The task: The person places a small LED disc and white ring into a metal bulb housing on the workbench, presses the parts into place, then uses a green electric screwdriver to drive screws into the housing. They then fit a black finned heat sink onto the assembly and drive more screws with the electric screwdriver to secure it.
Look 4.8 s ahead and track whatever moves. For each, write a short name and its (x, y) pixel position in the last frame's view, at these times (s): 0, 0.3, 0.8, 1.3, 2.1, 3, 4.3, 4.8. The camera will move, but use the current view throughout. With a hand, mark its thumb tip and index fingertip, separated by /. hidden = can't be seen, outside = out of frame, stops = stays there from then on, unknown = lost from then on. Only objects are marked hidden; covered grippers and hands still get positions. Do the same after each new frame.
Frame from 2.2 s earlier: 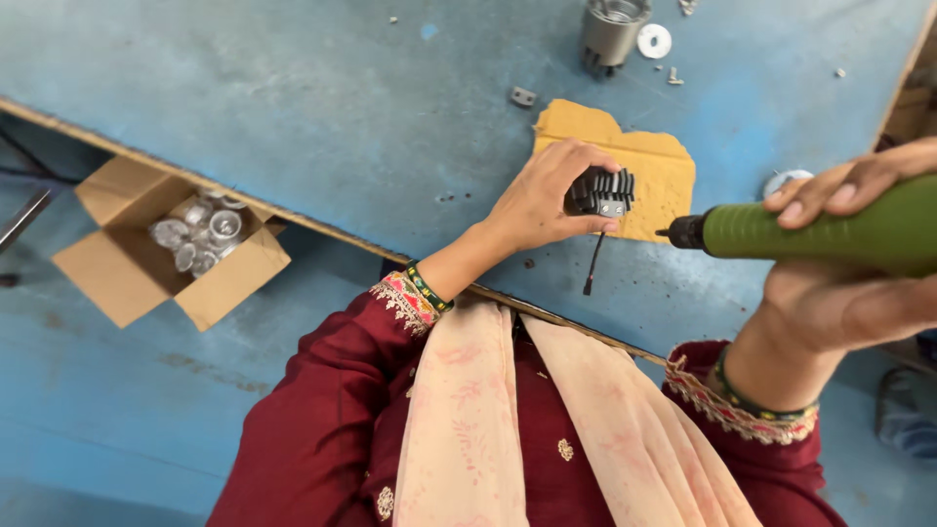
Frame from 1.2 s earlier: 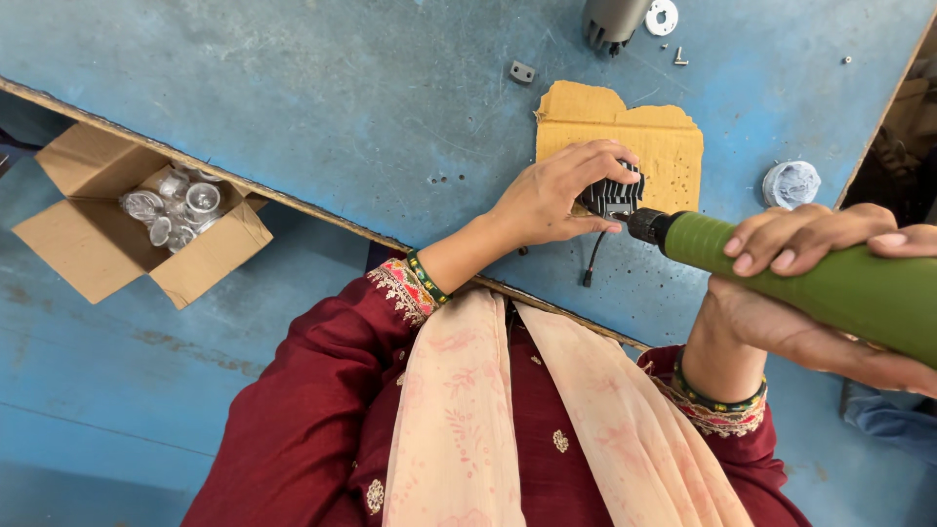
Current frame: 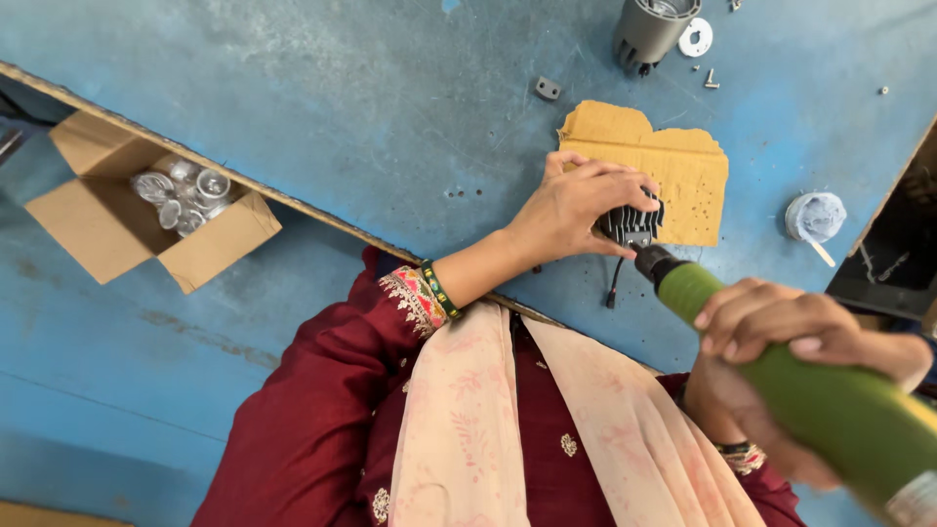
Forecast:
green electric screwdriver: (798, 378) (836, 325) (831, 333) (822, 332) (816, 358) (797, 367) (836, 356) (839, 337)
metal bulb housing with black finned heat sink and wire: (630, 218) (628, 213) (623, 216) (627, 217) (630, 222) (633, 240) (631, 210) (635, 208)
left hand: (632, 259)/(649, 207) (630, 260)/(651, 191) (624, 253)/(647, 213) (628, 254)/(651, 214) (640, 255)/(656, 217) (640, 275)/(663, 236) (626, 250)/(660, 197) (632, 247)/(661, 198)
right hand: (840, 485)/(823, 344) outside/(883, 330) outside/(929, 301) outside/(882, 312) outside/(888, 342) (808, 446)/(877, 381) outside/(928, 367) outside

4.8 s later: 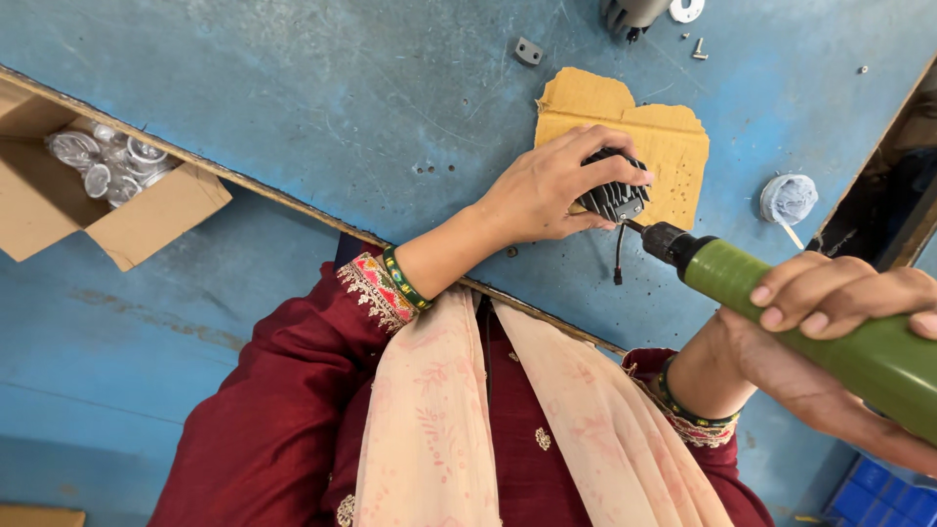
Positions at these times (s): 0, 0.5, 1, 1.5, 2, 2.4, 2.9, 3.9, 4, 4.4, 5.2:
green electric screwdriver: (808, 322) (800, 311) (772, 352) (773, 331) (851, 279) (869, 330) (872, 325) (917, 282) (914, 279) (856, 283) (802, 265)
metal bulb housing with black finned heat sink and wire: (613, 187) (613, 188) (610, 194) (609, 190) (596, 153) (607, 209) (596, 224) (583, 180) (582, 178) (598, 151) (598, 185)
left hand: (608, 227)/(641, 177) (608, 228)/(641, 178) (601, 232)/(638, 185) (603, 227)/(637, 178) (608, 193)/(620, 120) (616, 227)/(629, 163) (594, 225)/(614, 179) (588, 212)/(579, 193) (589, 210)/(581, 189) (601, 188)/(603, 149) (597, 228)/(598, 207)
right hand: outside/(905, 322) (911, 470)/(863, 310) (847, 511)/(849, 342) (849, 479)/(839, 312) (909, 352)/outside (871, 362)/(916, 287) (838, 344)/(878, 264) outside outside outside/(907, 248) (915, 379)/(907, 225)

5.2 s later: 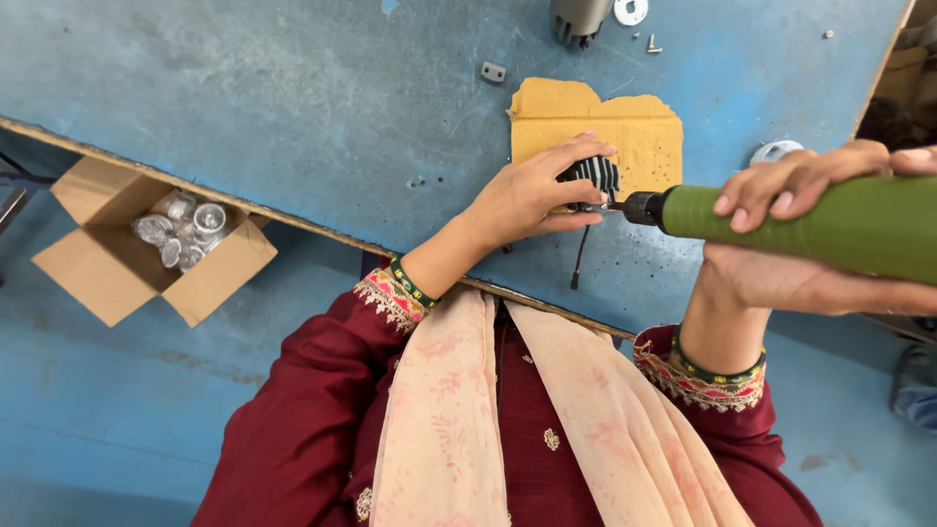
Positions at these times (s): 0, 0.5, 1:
green electric screwdriver: (798, 221) (787, 262) (783, 303)
right hand: outside/(892, 162) (917, 397)/(884, 220) (902, 448)/(823, 283)

